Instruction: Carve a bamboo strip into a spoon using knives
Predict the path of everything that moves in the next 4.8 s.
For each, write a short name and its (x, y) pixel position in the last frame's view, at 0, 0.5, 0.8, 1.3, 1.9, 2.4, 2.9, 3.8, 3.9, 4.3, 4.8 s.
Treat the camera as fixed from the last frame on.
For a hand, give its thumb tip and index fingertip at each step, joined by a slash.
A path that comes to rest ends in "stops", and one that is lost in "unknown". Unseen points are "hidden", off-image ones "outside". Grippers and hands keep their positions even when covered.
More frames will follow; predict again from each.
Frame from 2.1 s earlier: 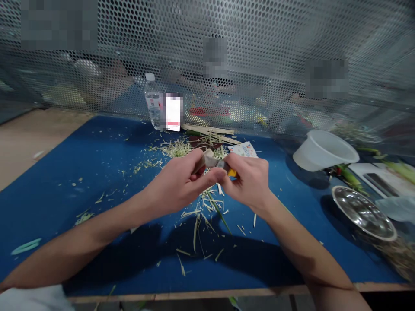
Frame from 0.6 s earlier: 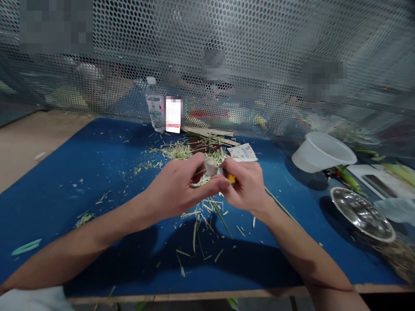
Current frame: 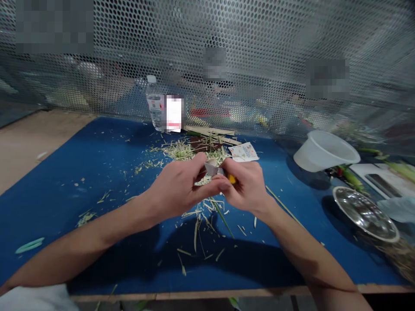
pale bamboo spoon: (207, 165) (206, 161) (207, 162) (208, 162) (207, 164) (207, 163) (199, 164) (154, 171) (154, 171) (165, 169) (165, 167)
yellow and black utility knife: (231, 178) (231, 174) (233, 176) (233, 177) (234, 178) (233, 177) (236, 172) (231, 170) (232, 169) (234, 170) (236, 170)
left hand: (227, 181)/(199, 185) (228, 174)/(200, 179) (228, 178)/(198, 178) (230, 179)/(198, 179) (229, 181)/(197, 179) (229, 182)/(197, 180) (223, 171)/(192, 179) (202, 177)/(196, 180) (202, 176)/(196, 180) (204, 178)/(196, 186) (205, 177)/(192, 184)
right hand: (212, 179)/(230, 185) (211, 169)/(228, 179) (211, 175)/(230, 181) (211, 174)/(231, 182) (213, 177)/(231, 184) (212, 176)/(232, 185) (214, 169)/(236, 179) (211, 170)/(214, 175) (211, 170)/(215, 174) (212, 174)/(215, 177) (214, 174)/(214, 180)

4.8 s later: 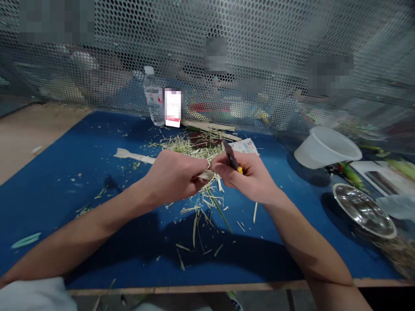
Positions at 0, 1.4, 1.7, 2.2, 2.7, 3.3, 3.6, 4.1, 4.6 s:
pale bamboo spoon: (162, 162) (189, 148) (192, 150) (185, 149) (176, 140) (179, 140) (183, 140) (196, 130) (212, 130)
yellow and black utility knife: (236, 165) (250, 168) (249, 169) (223, 189) (220, 181) (206, 192) (209, 187) (213, 178) (214, 177)
left hand: (204, 173)/(190, 180) (203, 151)/(194, 137) (199, 144)/(178, 169) (188, 132)/(190, 139) (178, 117)/(183, 136) (182, 122)/(183, 141) (184, 126)/(186, 141) (202, 119)/(199, 135) (215, 136)/(212, 146)
right hand: (213, 169)/(213, 176) (231, 171)/(228, 169) (231, 168)/(229, 163) (209, 197)/(205, 190) (209, 188)/(202, 183) (191, 196)/(196, 200) (198, 191)/(199, 194) (204, 185)/(204, 187) (205, 183)/(206, 186)

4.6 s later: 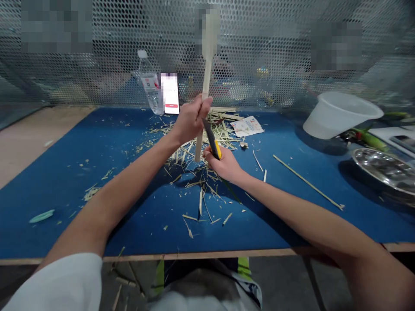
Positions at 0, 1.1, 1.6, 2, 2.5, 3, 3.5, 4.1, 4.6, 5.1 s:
pale bamboo spoon: (206, 92) (181, 89) (189, 85) (198, 93) (189, 101) (195, 103) (193, 102) (191, 77) (201, 76) (203, 76)
yellow and black utility knife: (215, 148) (227, 139) (215, 146) (213, 150) (219, 140) (214, 145) (214, 146) (216, 145) (229, 103) (231, 104)
left hand: (210, 100)/(207, 110) (183, 84)/(188, 103) (197, 85)/(195, 105) (205, 96)/(200, 112) (188, 83)/(192, 106) (198, 92)/(199, 113) (198, 98)/(201, 105) (199, 93)/(204, 96) (213, 109)/(207, 113) (221, 103)/(208, 130)
right hand: (205, 154)/(207, 158) (210, 143)/(211, 145) (202, 154)/(201, 156) (203, 155)/(205, 156) (205, 145)/(209, 152) (201, 152)/(203, 157) (200, 152)/(204, 158) (212, 148)/(205, 153) (219, 114)/(219, 103) (226, 113)/(229, 101)

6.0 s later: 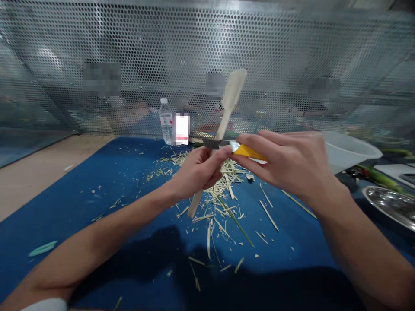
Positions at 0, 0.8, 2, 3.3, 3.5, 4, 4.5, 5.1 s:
pale bamboo spoon: (218, 142) (214, 137) (212, 135) (218, 134) (215, 131) (211, 135) (210, 141) (212, 138)
yellow and black utility knife: (241, 149) (237, 150) (234, 151) (237, 154) (235, 152) (232, 151) (232, 152) (237, 152)
left hand: (235, 152)/(222, 169) (232, 148)/(215, 162) (232, 147)/(219, 156) (231, 155)/(223, 166) (231, 150)/(220, 162) (231, 143)/(220, 155) (231, 142)/(221, 154) (234, 148)/(219, 162)
right hand: (238, 157)/(240, 143) (233, 157)/(238, 144) (230, 157)/(232, 144) (232, 160)/(236, 148) (229, 157)/(233, 146) (229, 155)/(231, 145) (228, 155)/(232, 146) (231, 158)/(234, 145)

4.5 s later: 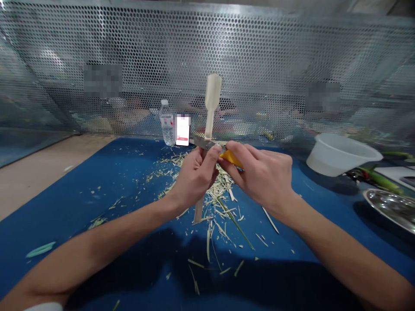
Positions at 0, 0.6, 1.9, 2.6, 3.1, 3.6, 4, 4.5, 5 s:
left hand: (227, 146)/(218, 158) (230, 152)/(216, 165) (223, 146)/(210, 160) (229, 157)/(214, 171) (226, 152)/(215, 164) (226, 155)/(214, 168) (226, 149)/(213, 162) (224, 150)/(214, 164) (226, 154)/(215, 170)

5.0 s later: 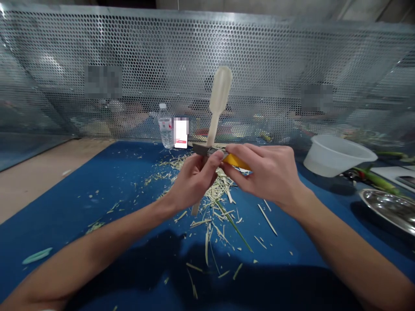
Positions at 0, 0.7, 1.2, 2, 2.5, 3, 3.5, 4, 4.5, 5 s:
pale bamboo spoon: (211, 141) (204, 141) (205, 142) (208, 142) (203, 146) (205, 148) (208, 158) (212, 168) (215, 183) (209, 195)
yellow and black utility knife: (231, 159) (256, 139) (250, 152) (247, 155) (246, 142) (227, 178) (231, 185) (233, 186) (234, 186) (231, 213)
left hand: (226, 156)/(216, 172) (210, 143)/(214, 160) (213, 144)/(213, 158) (222, 156)/(217, 159) (211, 142)/(213, 154) (207, 145)/(214, 159) (210, 151)/(215, 168) (215, 156)/(224, 156) (222, 159)/(229, 157) (209, 166)/(213, 167)
right hand: (225, 162)/(228, 153) (243, 144)/(249, 139) (239, 160)/(240, 151) (238, 161)/(239, 150) (240, 150)/(236, 137) (224, 175)/(222, 174) (233, 191)/(230, 194) (234, 191)/(231, 193) (233, 189)/(231, 191) (226, 227)/(209, 206)

